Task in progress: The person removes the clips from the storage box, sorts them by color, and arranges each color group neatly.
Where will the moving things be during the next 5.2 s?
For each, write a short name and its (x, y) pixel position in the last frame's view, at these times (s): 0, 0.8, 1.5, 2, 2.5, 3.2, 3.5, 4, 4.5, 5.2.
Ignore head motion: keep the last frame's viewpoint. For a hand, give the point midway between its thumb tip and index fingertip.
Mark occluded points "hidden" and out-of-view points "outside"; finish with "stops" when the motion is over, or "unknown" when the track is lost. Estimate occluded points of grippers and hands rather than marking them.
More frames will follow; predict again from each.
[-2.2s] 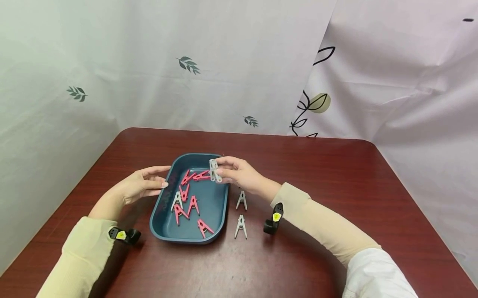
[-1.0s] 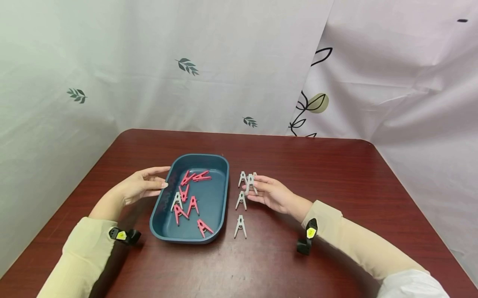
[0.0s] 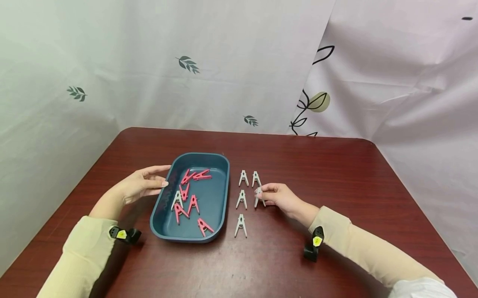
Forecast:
right hand: (254, 197) (256, 196) (257, 192) (245, 181) (221, 181) (182, 184) (174, 187) (169, 189) (172, 194) (171, 196)

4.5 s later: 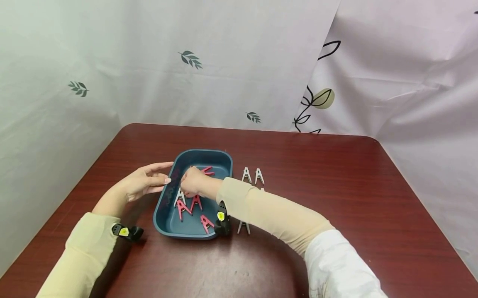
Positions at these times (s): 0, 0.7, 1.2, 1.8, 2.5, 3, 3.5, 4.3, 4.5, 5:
white clothespin: (180, 197) (179, 199) (178, 202) (181, 204) (184, 206) (182, 207) (182, 192) (198, 179) (206, 177) (226, 178)
right hand: (174, 191) (174, 193) (170, 200) (169, 202) (173, 206) (172, 206) (173, 194) (187, 176) (195, 174) (217, 174)

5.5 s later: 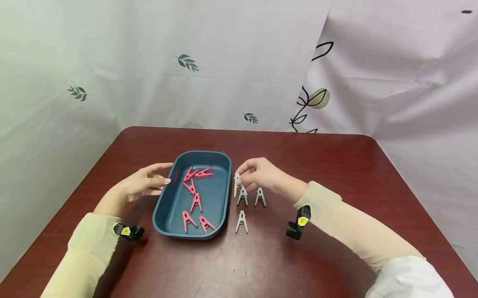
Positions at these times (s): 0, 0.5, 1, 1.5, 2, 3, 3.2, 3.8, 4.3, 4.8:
white clothespin: (238, 184) (254, 199) (261, 214) (261, 217) stops
right hand: (234, 180) (250, 196) (259, 213) (259, 217) (255, 205) (206, 200) (196, 207) (195, 225) (198, 220) (198, 220)

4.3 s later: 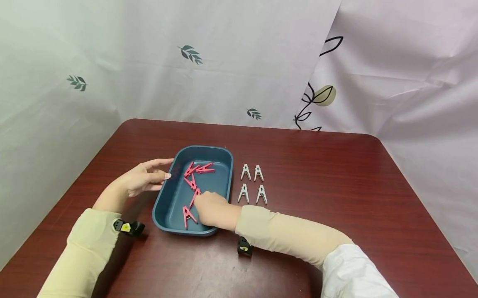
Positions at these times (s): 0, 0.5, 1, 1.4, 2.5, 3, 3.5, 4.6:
red clothespin: (202, 219) (198, 216) (195, 214) (196, 208) (231, 184) (250, 169) (267, 164) (273, 172)
right hand: (198, 217) (198, 217) (184, 218) (188, 209) (225, 180) (246, 165) (265, 161) (271, 169)

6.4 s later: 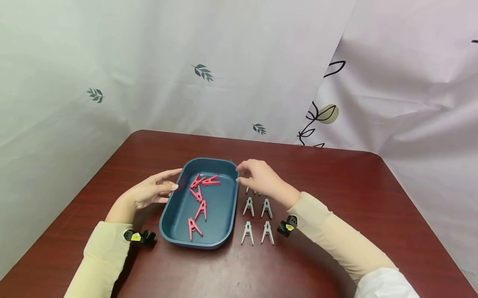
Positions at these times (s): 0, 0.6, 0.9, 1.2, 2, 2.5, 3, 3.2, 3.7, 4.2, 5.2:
red clothespin: (210, 180) (210, 180) (210, 180) (209, 181) (209, 181) (210, 180) (212, 170) (214, 165) (223, 163) (231, 173) (252, 200)
right hand: (232, 177) (210, 187) (206, 186) (205, 185) (206, 185) (208, 182) (208, 171) (210, 165) (218, 161) (229, 171) (247, 194)

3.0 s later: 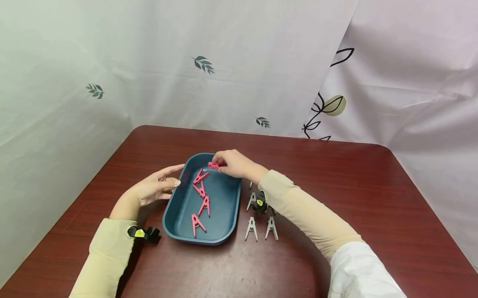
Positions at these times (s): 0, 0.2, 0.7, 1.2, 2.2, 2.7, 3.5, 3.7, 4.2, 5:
red clothespin: (214, 166) (216, 161) (225, 159) (234, 169) (255, 197) (268, 197) (290, 188) (295, 184) (299, 182) (299, 184)
right hand: (210, 167) (211, 161) (220, 157) (231, 167) (249, 191) (261, 193) (286, 184) (292, 181) (296, 180) (298, 180)

